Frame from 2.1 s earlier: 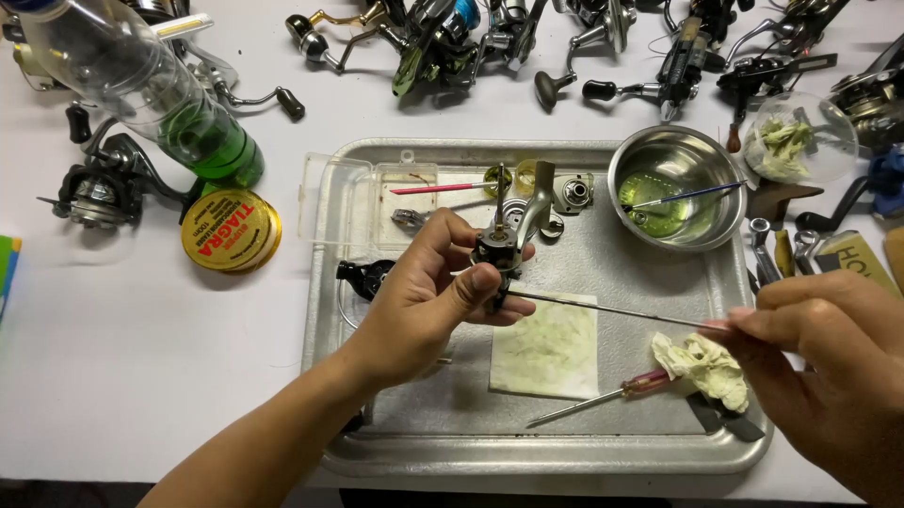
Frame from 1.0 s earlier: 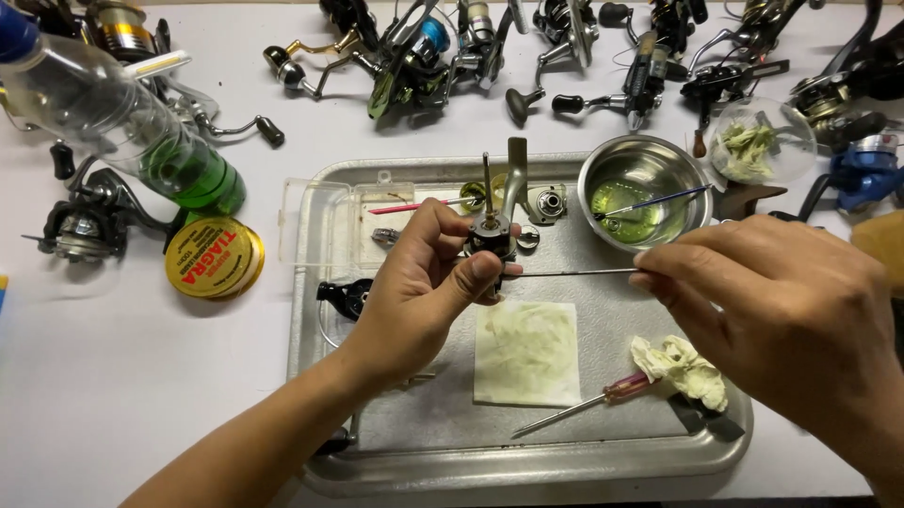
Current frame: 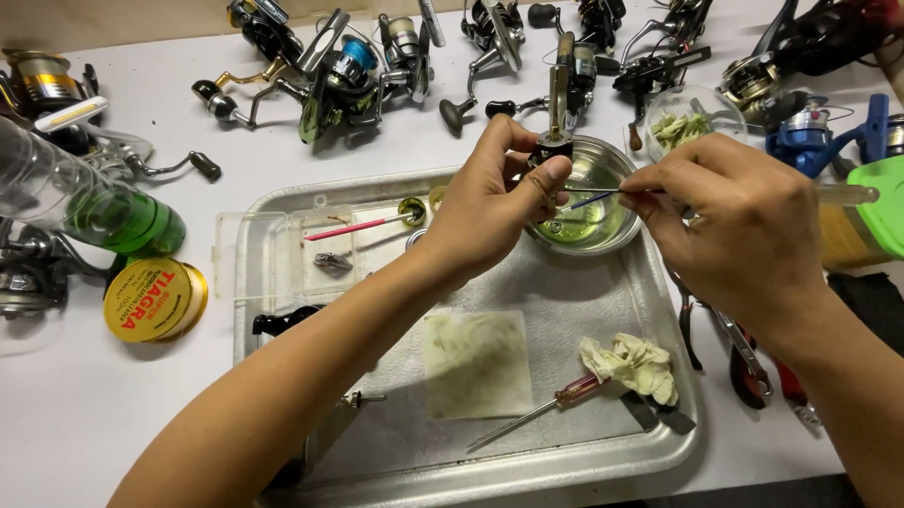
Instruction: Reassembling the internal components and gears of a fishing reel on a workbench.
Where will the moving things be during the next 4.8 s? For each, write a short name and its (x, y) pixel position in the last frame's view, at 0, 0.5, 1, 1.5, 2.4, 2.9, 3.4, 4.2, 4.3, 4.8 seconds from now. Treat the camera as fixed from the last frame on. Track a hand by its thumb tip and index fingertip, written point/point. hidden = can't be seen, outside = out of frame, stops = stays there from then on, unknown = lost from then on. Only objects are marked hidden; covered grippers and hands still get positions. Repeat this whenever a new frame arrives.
black reel body with silver foot: (552, 158) (529, 152) (466, 226) (432, 277) (452, 311) (459, 339) (455, 340) (430, 295) (430, 293) (433, 278)
long thin screwdriver: (699, 192) (692, 214) (672, 224) (621, 274) (583, 234) (559, 208) (624, 134) (656, 118) (656, 111) (621, 185)
thin steel main shaft: (552, 99) (460, 124) (388, 143) (346, 199) (381, 236) (390, 275) (354, 259) (511, 192) (512, 204) (512, 204)
round grey drive gear: hidden hidden (473, 221) (436, 274) (457, 307) (462, 341) (458, 342) (434, 293) (434, 290) (435, 272)
left hand: (563, 162)/(539, 157) (538, 150)/(519, 148) (431, 205)/(457, 207) (396, 257)/(411, 263) (429, 287)/(435, 290) (450, 305)/(466, 319) (451, 304)/(471, 321) (401, 268)/(419, 274) (398, 270)/(416, 269) (398, 265)/(401, 259)
right hand: (628, 187)/(634, 181) (638, 209)/(617, 185) (629, 217)/(610, 176) (574, 271)/(547, 256) (526, 230)/(509, 213) (490, 236)/(487, 231) (548, 155)/(551, 164) (597, 132)/(611, 142) (604, 128)/(618, 122) (503, 313)/(488, 280)

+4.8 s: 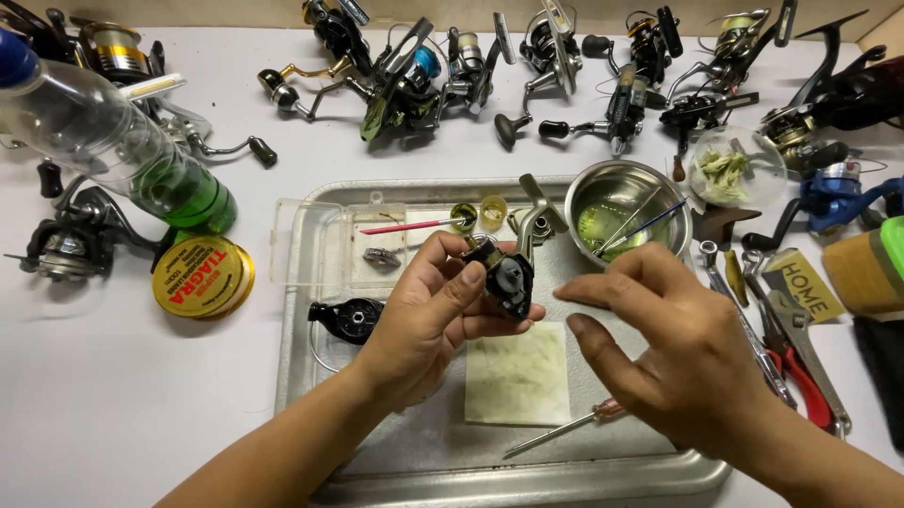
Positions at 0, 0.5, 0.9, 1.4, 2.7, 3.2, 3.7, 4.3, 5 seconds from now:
long thin screwdriver: (689, 212) (651, 303) (650, 295) (647, 295) (629, 257) hidden hidden (600, 291) (580, 297)
round grey drive gear: (510, 277) (503, 272) (512, 282) (513, 281) (539, 264) (621, 226) hidden hidden hidden
right hand: (576, 322)/(563, 289) (571, 292)/(569, 279) (565, 294)/(565, 291) (579, 300)/(576, 287) (553, 264)/(557, 263) (628, 227)/(650, 227) (603, 261)/(612, 245) (522, 310)/(523, 297) (503, 312)/(515, 300)

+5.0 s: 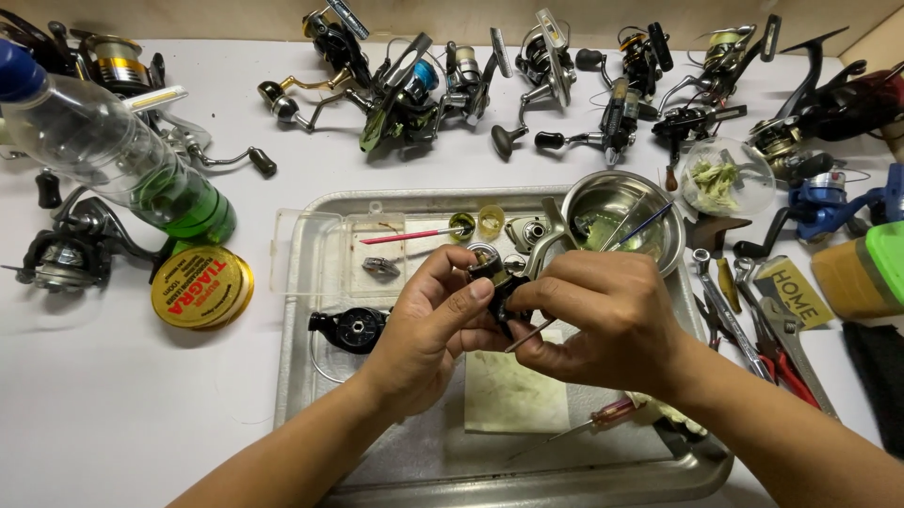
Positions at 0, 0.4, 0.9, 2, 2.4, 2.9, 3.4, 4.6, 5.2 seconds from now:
black reel body with silver foot: (506, 288) (511, 301) (510, 306) (488, 269) (469, 258) (502, 265) (503, 273) (490, 262) (567, 204)
long thin screwdriver: (579, 303) (566, 337) (670, 225) (655, 290) (691, 321) (719, 351) (687, 337) (680, 328) (756, 250)
left hand: (486, 286)/(482, 270) (500, 294)/(502, 285) (487, 288)/(482, 277) (461, 273)/(452, 249) (437, 256)/(436, 236) (479, 280)/(473, 248) (490, 294)/(505, 246) (492, 285)/(500, 235) (575, 231)/(576, 199)
right hand: (504, 318)/(515, 307) (506, 324)/(518, 322) (626, 245)/(631, 238) (643, 309)/(612, 315) (710, 339)/(677, 328) (735, 370)/(718, 335) (700, 357)/(683, 331) (686, 330)/(681, 319) (743, 266)/(773, 244)

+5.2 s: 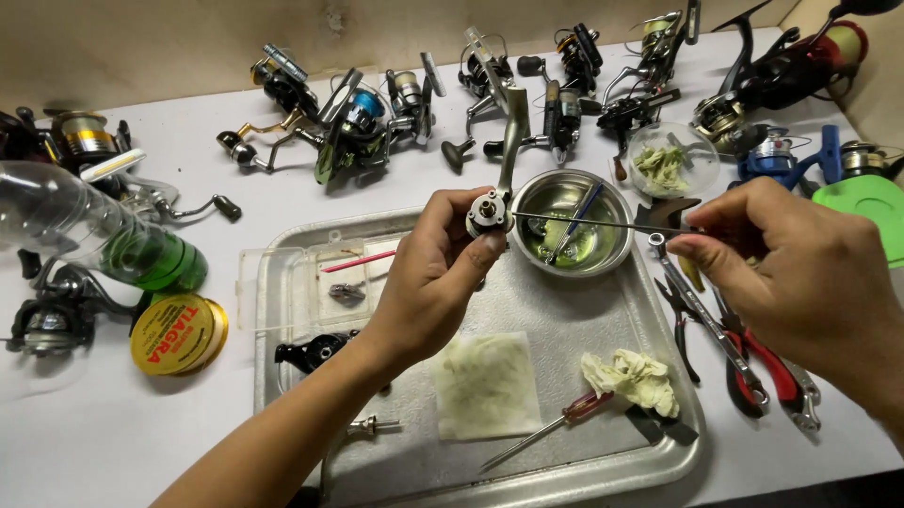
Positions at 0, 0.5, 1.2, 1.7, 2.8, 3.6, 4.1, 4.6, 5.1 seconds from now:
black reel body with silver foot: (490, 213) (540, 183) (528, 182) (531, 182) (537, 178) (542, 173) (553, 176) (560, 182) (538, 191)
long thin screwdriver: (685, 231) (712, 219) (701, 209) (703, 209) (711, 209) (706, 204) (702, 212) (698, 219) (684, 243)
left hand: (498, 237)/(500, 206) (543, 201)/(543, 193) (532, 196)/(531, 190) (536, 194)/(531, 194) (545, 189)/(535, 188) (550, 178)/(542, 188) (562, 184)/(550, 195) (572, 187)/(555, 194) (540, 178)/(535, 195)
right hand: (674, 248)/(700, 223) (707, 230)/(746, 218) (693, 216)/(711, 206) (698, 212)/(719, 209) (694, 223)/(740, 208) (695, 205)/(707, 192) (690, 210)/(701, 210) (682, 212)/(692, 216) (665, 252)/(659, 238)

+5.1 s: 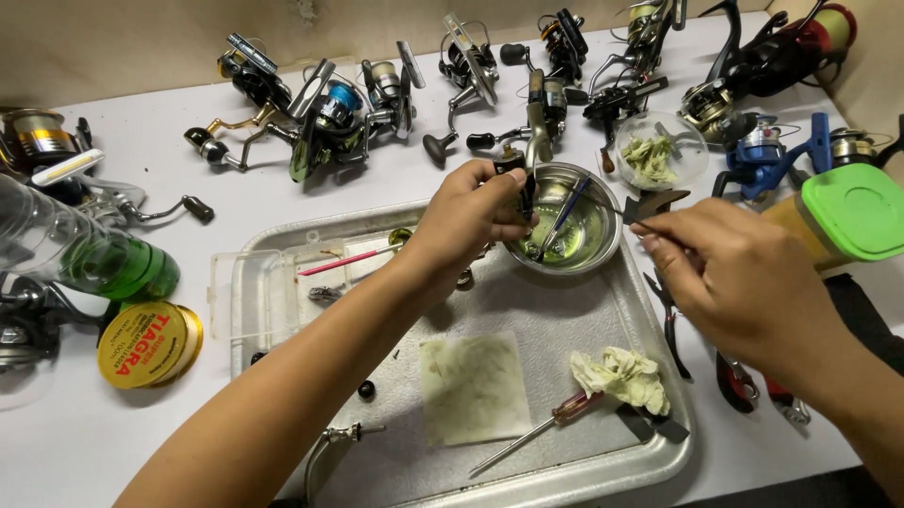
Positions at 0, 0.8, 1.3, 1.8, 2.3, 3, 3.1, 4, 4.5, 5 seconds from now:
black reel body with silver foot: (520, 183) (517, 198) (520, 204) (522, 208) (522, 208) (525, 214) stops
long thin screwdriver: (671, 234) (607, 280) (586, 290) (577, 293) (570, 296) (617, 290) (618, 294) (609, 293) (611, 298) (615, 300)
left hand: (521, 170)/(517, 187) (520, 189)/(509, 191) (521, 196)/(513, 199) (520, 200)/(513, 202) (519, 204)/(512, 207) (507, 205)/(509, 210) (510, 207)/(512, 212) (527, 213)/(518, 214) stops
right hand: (652, 245)/(646, 229) (592, 280)/(572, 256) (570, 288)/(543, 279) (567, 292)/(531, 293) (558, 291)/(524, 296) (604, 271)/(562, 216) (590, 269)/(555, 222) (571, 254)/(545, 207) (575, 253)/(540, 214) (579, 256)/(543, 212)

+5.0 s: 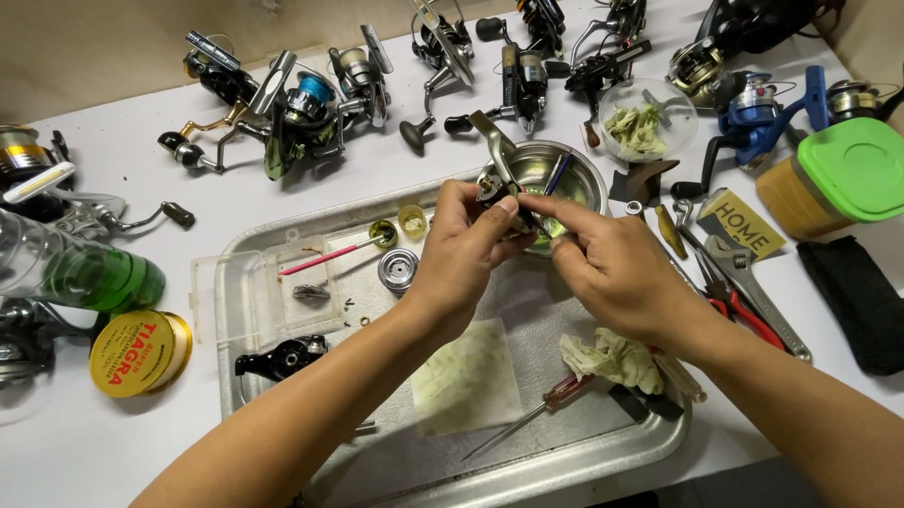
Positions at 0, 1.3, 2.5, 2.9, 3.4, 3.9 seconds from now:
black reel body with silver foot: (507, 202) (511, 206) (485, 233) (462, 267) (407, 309) (348, 306)
long thin screwdriver: (600, 285) (593, 286) (659, 246) (649, 264) (670, 256) (618, 268)
left hand: (508, 200)/(498, 204) (507, 200)/(505, 199) (454, 223)/(482, 206) (428, 258)/(453, 238) (370, 310)/(393, 278) (329, 322)/(358, 281)
right hand: (560, 241)/(523, 197) (552, 237)/(522, 194) (634, 241)/(604, 213) (627, 263)/(589, 236) (673, 255)/(675, 236) (602, 283)/(589, 272)

